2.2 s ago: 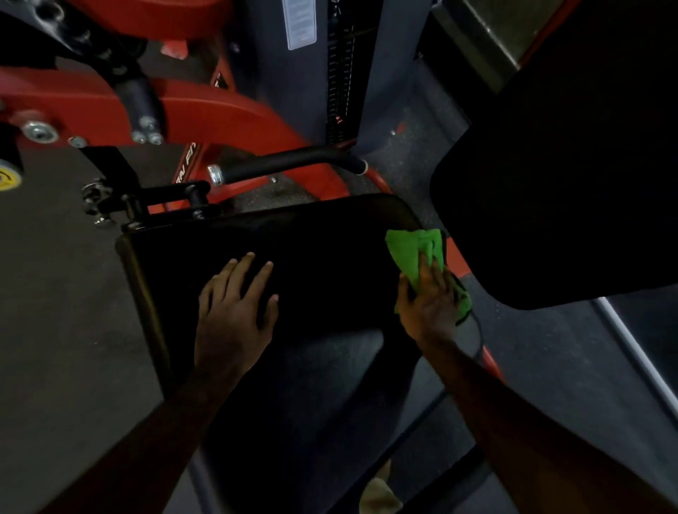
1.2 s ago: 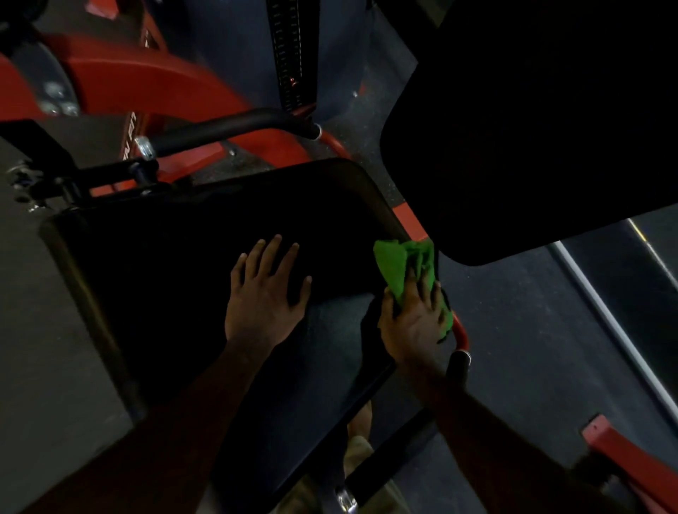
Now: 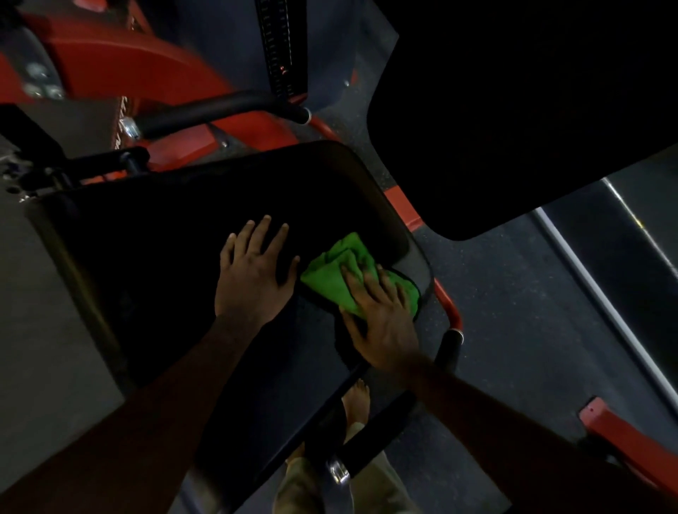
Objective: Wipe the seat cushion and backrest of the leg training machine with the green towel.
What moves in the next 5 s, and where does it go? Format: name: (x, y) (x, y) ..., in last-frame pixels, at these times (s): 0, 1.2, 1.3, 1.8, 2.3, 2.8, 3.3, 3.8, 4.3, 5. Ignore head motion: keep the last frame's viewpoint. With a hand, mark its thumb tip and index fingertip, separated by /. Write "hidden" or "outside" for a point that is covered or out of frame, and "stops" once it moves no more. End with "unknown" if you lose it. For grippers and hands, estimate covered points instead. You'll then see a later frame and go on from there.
green towel: (352, 276) (382, 263) (401, 254) (352, 228) (347, 166) (211, 186) (174, 181) (97, 246) (138, 259) (175, 299)
left hand: (294, 259)/(281, 225) (341, 286)/(335, 256) (344, 290)/(335, 261) (335, 278)/(323, 249) (270, 248)/(249, 223) (146, 260)/(98, 238) (110, 274)/(66, 261) (77, 285)/(61, 272) (53, 306)/(57, 286) (70, 356)/(74, 332)
right hand: (345, 307)/(350, 267) (381, 297)/(391, 260) (384, 279)/(406, 255) (354, 264)/(351, 226) (337, 188)/(351, 163) (223, 220)/(207, 180) (175, 205)/(176, 171) (123, 282)/(86, 245) (168, 285)/(137, 252) (209, 327)/(179, 287)

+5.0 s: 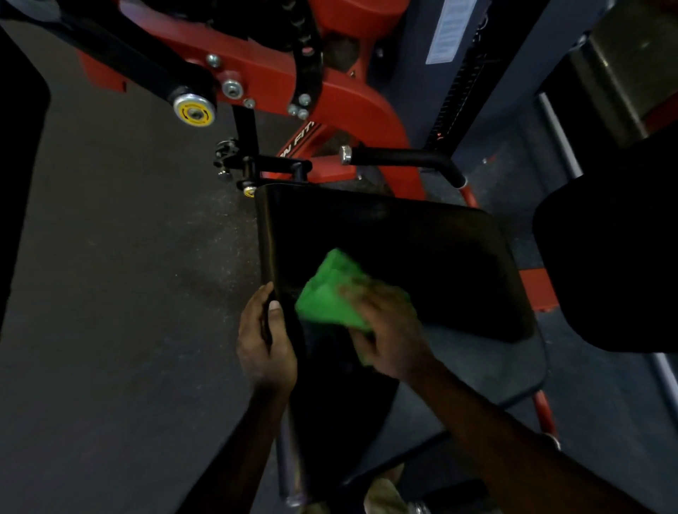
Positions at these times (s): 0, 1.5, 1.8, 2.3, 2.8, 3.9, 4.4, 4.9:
green towel: (339, 294) (312, 277) (314, 334) (350, 340) (316, 430) (291, 466) (286, 387) (282, 310)
left hand: (269, 305)/(268, 288) (256, 362)/(259, 344) (237, 359)/(240, 342) (265, 352)/(257, 331) (258, 358)/(254, 339) (249, 354)/(252, 334) unknown
right hand: (355, 328)/(346, 286) (314, 314)/(314, 273) (324, 381)/(316, 327) (325, 378)/(349, 331) (298, 491)/(296, 424) outside/(278, 466) unknown

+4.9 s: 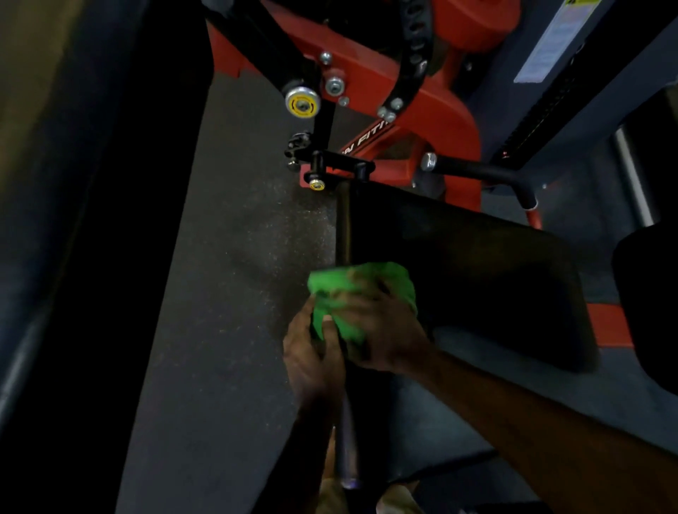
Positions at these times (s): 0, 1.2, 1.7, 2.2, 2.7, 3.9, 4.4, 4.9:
green towel: (355, 297) (354, 216) (405, 299) (504, 369) (486, 394) (561, 305) (518, 242) (483, 215)
left hand: (325, 318)/(311, 298) (343, 283)/(323, 266) (361, 291)/(342, 271) (400, 311)/(386, 287) (469, 342)/(457, 317) (518, 313)/(509, 290) (501, 285)/(490, 263) (459, 268)/(449, 245)
right hand: (341, 339)/(329, 306) (363, 244)/(356, 217) (394, 347)/(398, 298) (479, 392)/(500, 365) (477, 427)/(487, 378) (555, 330)/(570, 305) (515, 264)/(518, 241) (469, 233)/(479, 212)

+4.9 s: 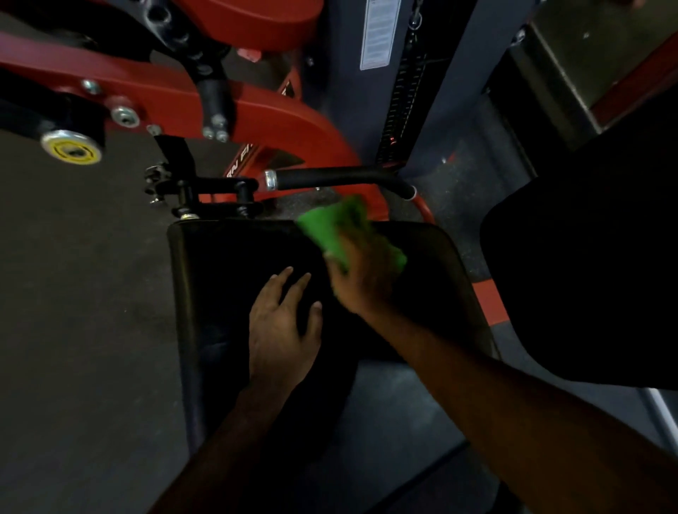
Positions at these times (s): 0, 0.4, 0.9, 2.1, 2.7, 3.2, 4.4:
green towel: (342, 230) (249, 250) (179, 280) (287, 380) (254, 485) (295, 367) (237, 254)
left hand: (314, 304)/(304, 276) (235, 301)/(212, 273) (162, 339)/(137, 309) (187, 383)/(177, 353) (206, 377)/(196, 342) (206, 371)/(196, 338) (223, 313)/(203, 292)
right hand: (330, 254)/(339, 227) (262, 279)/(249, 242) (190, 316)/(165, 288) (281, 429)/(291, 378) outside/(247, 480) (275, 415)/(290, 361) (257, 288)/(244, 250)

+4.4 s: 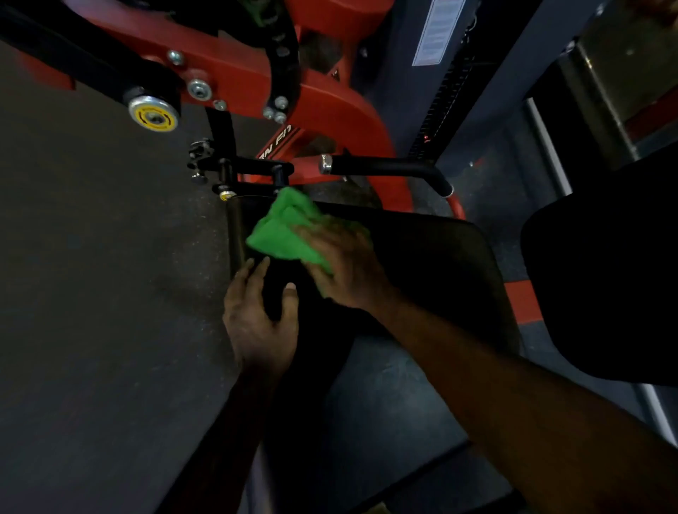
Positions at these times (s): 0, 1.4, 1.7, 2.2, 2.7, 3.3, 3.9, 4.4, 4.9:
green towel: (295, 231) (452, 338) (510, 373) (332, 392) (271, 381) outside (270, 370) (286, 226) (247, 269)
left hand: (286, 283)/(264, 263) (382, 323)/(372, 286) (383, 357)/(379, 317) (283, 356)/(252, 319) (210, 364)/(212, 343) (257, 404)/(249, 387) (227, 411)/(218, 363) (216, 357)/(192, 338) (242, 321)/(225, 311)
right hand: (310, 265)/(301, 228) (434, 376)/(447, 341) (479, 389)/(505, 372) (323, 455)/(317, 395) (277, 431)/(253, 383) outside (273, 431)/(239, 383) (278, 256)/(292, 236) (267, 298)/(245, 261)

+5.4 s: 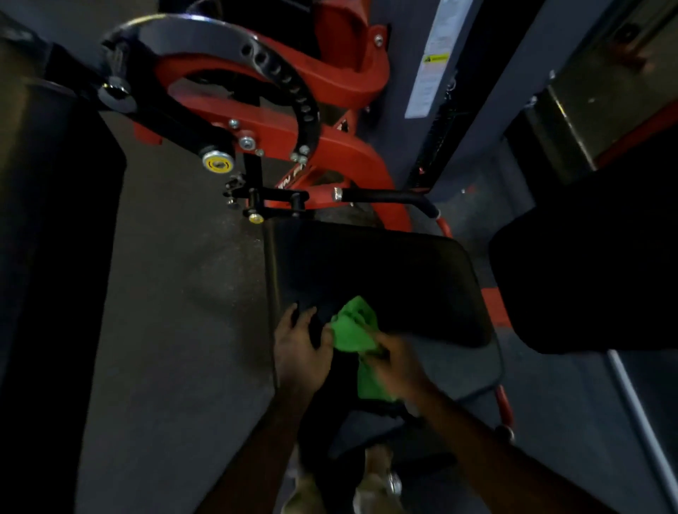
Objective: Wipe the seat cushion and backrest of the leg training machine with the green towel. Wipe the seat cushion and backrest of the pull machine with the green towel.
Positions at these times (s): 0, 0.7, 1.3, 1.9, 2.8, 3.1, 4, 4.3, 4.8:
green towel: (360, 337) (635, 425) outside hidden hidden hidden hidden hidden hidden
left hand: (330, 328)/(314, 317) (641, 384)/(599, 323) unknown
right hand: (365, 356)/(360, 335) outside/(591, 376) unknown

